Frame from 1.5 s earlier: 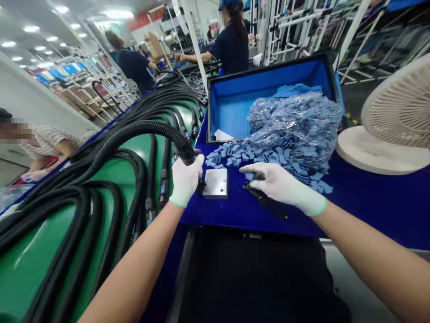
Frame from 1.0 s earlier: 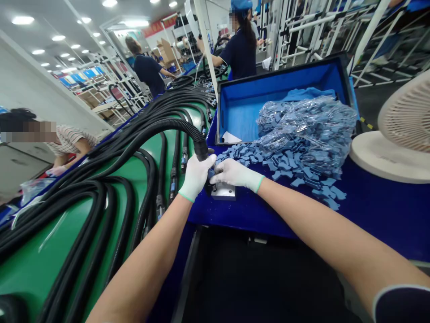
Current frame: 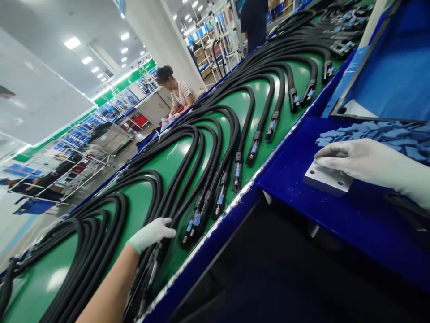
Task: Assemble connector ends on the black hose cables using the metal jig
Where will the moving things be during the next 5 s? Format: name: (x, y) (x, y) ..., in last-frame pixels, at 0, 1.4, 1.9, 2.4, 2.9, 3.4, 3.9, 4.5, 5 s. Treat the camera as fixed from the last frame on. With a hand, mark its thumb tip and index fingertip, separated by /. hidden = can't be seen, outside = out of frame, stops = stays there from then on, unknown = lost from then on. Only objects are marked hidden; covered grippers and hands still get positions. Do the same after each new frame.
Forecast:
black corrugated hose with connector: hidden (278, 153) (276, 148) (291, 145) (301, 145) (292, 141) (289, 163) (325, 140) outside
yellow and black handled pliers: (408, 210) outside (374, 194) (375, 195) (372, 196) outside outside stops
right hand: (318, 164)/(319, 161) outside outside/(417, 214) outside/(392, 205) (395, 218)/(389, 219) outside (423, 259)/(405, 189) outside/(412, 215) outside

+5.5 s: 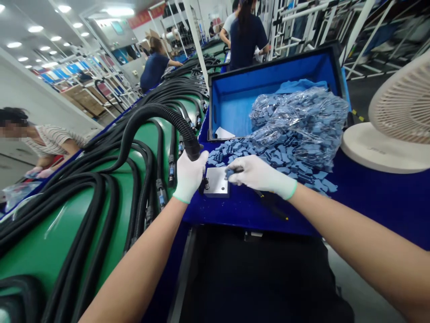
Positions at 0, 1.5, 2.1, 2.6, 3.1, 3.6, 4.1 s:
black corrugated hose with connector: (144, 111) (104, 228) hidden hidden hidden hidden hidden
black corrugated hose with connector: hidden (11, 273) (122, 214) (117, 201) (116, 197) (120, 195) (128, 193)
yellow and black handled pliers: (269, 203) (269, 203) (269, 203) (263, 189) (236, 201) (236, 202) (240, 195)
small blue plastic clip: (229, 172) outside hidden hidden hidden hidden hidden
left hand: (207, 152)/(203, 149) outside (203, 245)/(214, 240) (219, 196)/(217, 188) (217, 193)/(217, 186) (216, 190)/(219, 185) (231, 182)/(231, 171)
right hand: (231, 179)/(228, 174) (188, 218)/(191, 211) (240, 255)/(233, 250) (265, 202)/(267, 202) (243, 216)/(218, 203) (240, 216)/(241, 216) (247, 208)/(245, 206)

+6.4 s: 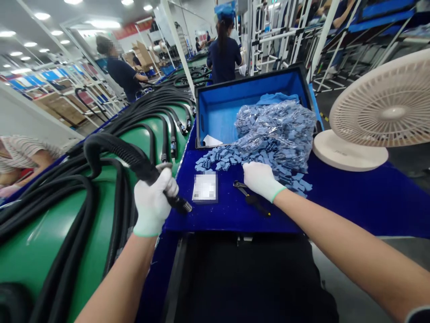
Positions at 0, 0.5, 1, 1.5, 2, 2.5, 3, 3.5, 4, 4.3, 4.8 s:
black corrugated hose with connector: (97, 142) (124, 138) (126, 135) (125, 136) (125, 136) (133, 133) (103, 174) (87, 257) hidden hidden hidden
black corrugated hose with connector: hidden hidden hidden hidden hidden hidden hidden outside outside (115, 200) (113, 216)
small blue plastic clip: hidden hidden hidden (237, 167) (208, 180) (190, 179) (102, 267) outside hidden hidden hidden
left hand: (172, 170)/(170, 167) (187, 161)/(185, 160) (186, 161)/(186, 160) (186, 162)/(185, 160) (185, 163)/(185, 160) (189, 163)/(188, 158) (101, 231)/(103, 227) outside (40, 261)/(64, 250) (180, 252)/(182, 241) (198, 218)/(197, 210)
right hand: (248, 170)/(250, 169) (248, 170)/(247, 166) (252, 172)/(250, 170) (237, 173)/(231, 165) (208, 187)/(201, 181) (187, 190)/(197, 188) (192, 191)/(194, 188) (191, 193)/(193, 190) (152, 322)/(141, 270) (219, 275)/(206, 265) (252, 200)/(257, 200)

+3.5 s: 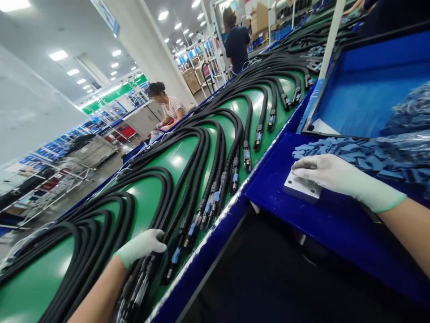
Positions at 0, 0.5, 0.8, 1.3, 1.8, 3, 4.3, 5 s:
black corrugated hose with connector: (168, 193) (192, 133) (247, 148) (238, 161) (239, 149) (245, 152) (243, 146) (272, 74)
yellow and black handled pliers: (401, 225) (401, 225) (401, 225) (395, 213) (362, 201) (402, 209) outside outside
left hand: (161, 245)/(163, 234) (206, 168)/(208, 168) (283, 222)/(292, 216) (310, 204)/(303, 195) (318, 187)/(309, 179) (343, 172)/(335, 169) (284, 169)/(281, 165) (325, 137)/(317, 132)
right hand: (296, 173)/(294, 172) (261, 260)/(244, 212) (343, 283)/(312, 255) (407, 229)/(418, 236) (377, 234)/(333, 201) (384, 229)/(378, 204) (342, 210)/(335, 198) (399, 182)/(397, 175)

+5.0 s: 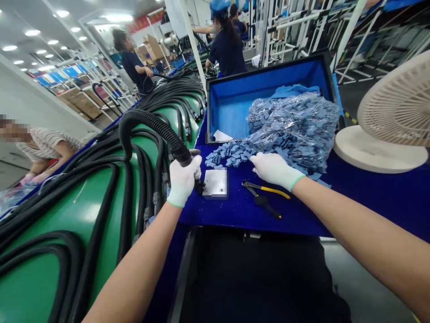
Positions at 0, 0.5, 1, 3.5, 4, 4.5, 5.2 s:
black corrugated hose with connector: hidden hidden hidden hidden hidden (123, 204) (115, 211)
yellow and black handled pliers: (263, 195) (263, 195) (263, 195) (263, 195) (266, 185) (244, 190) (223, 203)
small blue plastic clip: hidden (229, 168) (201, 174) hidden hidden hidden hidden
right hand: (257, 168)/(256, 163) (229, 174)/(225, 166) (208, 181)/(211, 181) unknown

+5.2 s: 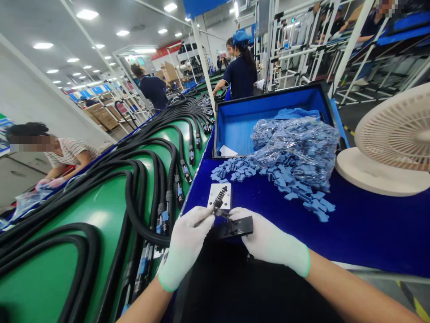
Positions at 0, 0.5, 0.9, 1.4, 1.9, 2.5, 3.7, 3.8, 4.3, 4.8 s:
black corrugated hose with connector: (133, 218) (141, 217) (141, 212) (143, 214) (138, 216) (143, 145) (157, 132) (137, 143) (101, 268) (100, 265)
black corrugated hose with connector: hidden hidden hidden hidden hidden hidden hidden hidden (84, 269) (7, 282)
yellow and black handled pliers: (228, 216) (241, 213) (253, 209) (267, 204) stops
small blue plastic clip: hidden hidden hidden hidden hidden hidden (207, 188) (192, 201) outside outside
left hand: (214, 215)/(215, 212) (227, 201)/(227, 191) (228, 194)/(226, 188) (233, 225)/(241, 220) (237, 227)/(232, 209) (195, 183)/(193, 178) (206, 174)/(204, 172) (181, 181)/(184, 179) outside outside
right hand: (243, 231)/(226, 222) (240, 224)/(241, 225) (256, 218)/(253, 218) (239, 233)/(235, 199) (241, 232)/(236, 206) (273, 177)/(271, 179) (206, 198)/(215, 196) (207, 200)/(212, 196) (209, 202)/(209, 197) (193, 234)/(192, 226)

